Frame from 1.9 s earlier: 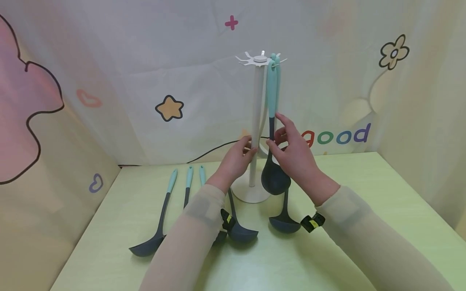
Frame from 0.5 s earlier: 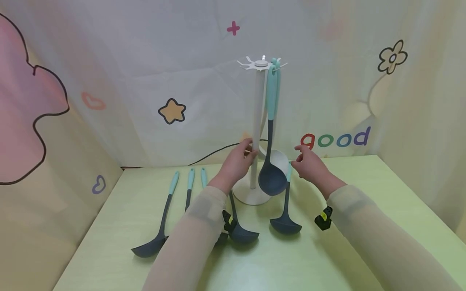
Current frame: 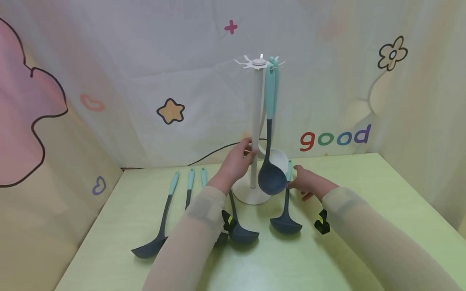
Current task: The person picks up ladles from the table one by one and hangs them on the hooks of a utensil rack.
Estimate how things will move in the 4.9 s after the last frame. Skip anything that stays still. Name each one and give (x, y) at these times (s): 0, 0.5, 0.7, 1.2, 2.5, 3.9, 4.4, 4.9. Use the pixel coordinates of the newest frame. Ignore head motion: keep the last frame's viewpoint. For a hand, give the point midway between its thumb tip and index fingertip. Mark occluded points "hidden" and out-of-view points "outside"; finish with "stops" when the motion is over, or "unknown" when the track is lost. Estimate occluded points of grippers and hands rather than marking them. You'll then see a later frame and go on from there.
dark ladle with mint handle: (287, 200) (287, 201) (287, 201) (287, 200) (287, 194) (310, 147) (304, 133) (288, 134)
right hand: (288, 175) (282, 184) (280, 186) (280, 186) (287, 173) (311, 129) (301, 119) (283, 123)

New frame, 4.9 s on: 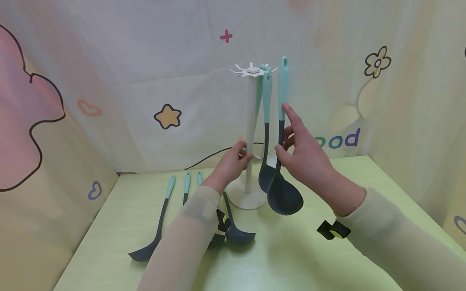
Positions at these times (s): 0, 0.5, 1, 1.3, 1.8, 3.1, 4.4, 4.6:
dark ladle with mint handle: (281, 137) (269, 146) (267, 148) (265, 146) (260, 142) (255, 140) stops
left hand: (252, 152) (253, 153) (253, 154) (253, 154) (253, 154) (253, 154) (229, 176) (226, 178)
right hand: (277, 126) (267, 136) (263, 137) (260, 135) (257, 135) (264, 151) (300, 187) (304, 188)

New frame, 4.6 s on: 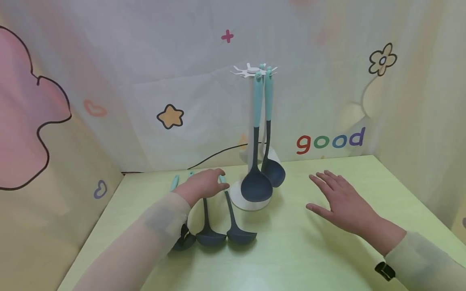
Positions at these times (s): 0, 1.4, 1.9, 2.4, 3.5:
dark ladle with mint handle: (230, 206) (230, 207) (228, 199) (220, 180) (218, 143)
left hand: (228, 178) (232, 195) (230, 185) (222, 166) (219, 133)
right hand: (305, 189) (313, 198) (315, 197) (313, 194) (296, 108)

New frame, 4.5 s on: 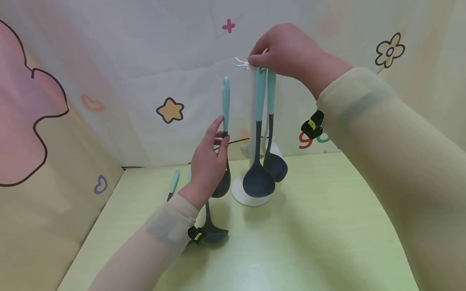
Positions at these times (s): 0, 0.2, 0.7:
dark ladle with mint handle: (225, 137) (227, 137) (234, 134)
left hand: (228, 129) (230, 128) (237, 124)

